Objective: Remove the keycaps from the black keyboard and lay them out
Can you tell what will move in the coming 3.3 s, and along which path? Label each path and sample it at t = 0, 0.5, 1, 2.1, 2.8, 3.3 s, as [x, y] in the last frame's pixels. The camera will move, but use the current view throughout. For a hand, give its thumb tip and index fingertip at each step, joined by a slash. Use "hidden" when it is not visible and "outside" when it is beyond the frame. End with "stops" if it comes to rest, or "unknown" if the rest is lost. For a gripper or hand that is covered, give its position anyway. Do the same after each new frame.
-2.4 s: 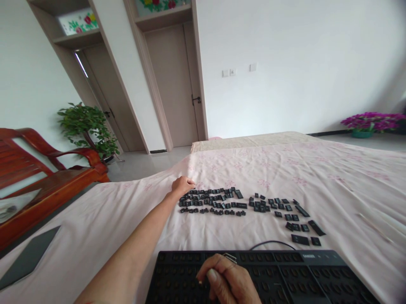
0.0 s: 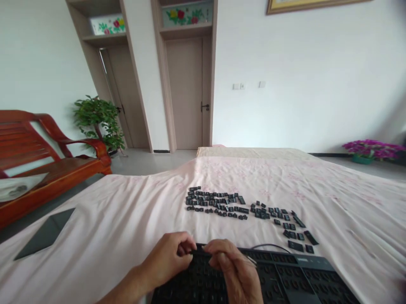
wire keycap puller: [233, 255] hidden hidden [202, 273] [218, 288] [247, 242]
small black keycap: [192, 250] [203, 184] [204, 188] [198, 191] [198, 191] hidden
small black keycap: hidden hidden hidden [185, 270] [193, 259] [208, 187]
left hand: [189, 255]/[195, 250] [203, 183]/[203, 183] [204, 187]/[203, 187] [190, 297]/[192, 288] [201, 276]/[200, 275] [209, 186]/[208, 186]

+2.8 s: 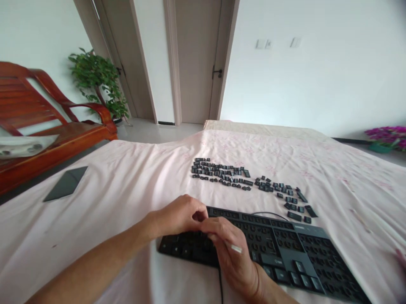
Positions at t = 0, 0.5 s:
wire keycap puller: [225, 241] [254, 209]
small black keycap: [199, 217] [216, 159]
left hand: [206, 230]/[205, 229] [217, 158]/[216, 157]
right hand: [213, 230]/[202, 233] [246, 207]/[235, 212]

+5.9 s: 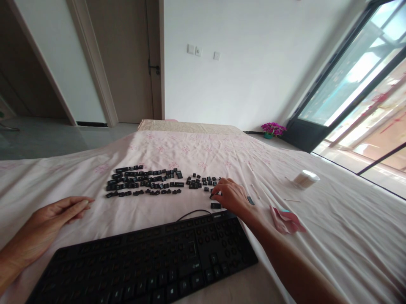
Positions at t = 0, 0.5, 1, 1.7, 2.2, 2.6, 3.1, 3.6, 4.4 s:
wire keycap puller: [251, 200] [251, 200] [251, 200] [251, 200] [252, 200] [253, 200] [258, 197] [224, 182] [63, 252]
left hand: [85, 206]/[88, 201] [85, 205]/[90, 200] [85, 205]/[89, 200] [87, 206]/[89, 200] [80, 229]/[87, 230] [94, 236]/[94, 242] [94, 223]/[94, 228] [94, 218]/[97, 223] [79, 282]/[91, 262]
right hand: [213, 196]/[213, 194] [218, 204]/[216, 203] [223, 205]/[223, 203] [216, 202]/[214, 201] [247, 196]/[249, 193] [250, 202]/[254, 197] [254, 198]/[255, 198] [219, 183]/[217, 186] [70, 250]/[66, 272]

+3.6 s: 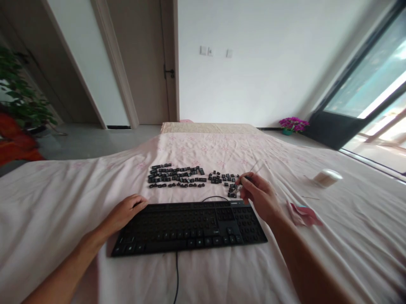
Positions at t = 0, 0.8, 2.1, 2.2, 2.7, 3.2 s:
wire keycap puller: [247, 178] [153, 216] [194, 199] [196, 200] [199, 199] [191, 208]
small black keycap: hidden hidden [164, 174] [169, 163] [175, 164] hidden
left hand: [149, 202]/[149, 206] [152, 240]/[155, 230] [162, 178]/[164, 176] [167, 167]/[169, 165] [175, 165]/[175, 164] [176, 170]/[178, 170]
right hand: [243, 179]/[240, 181] [152, 216]/[149, 230] [193, 198]/[183, 203] [197, 198]/[187, 204] [198, 197]/[187, 205] [189, 205]/[179, 215]

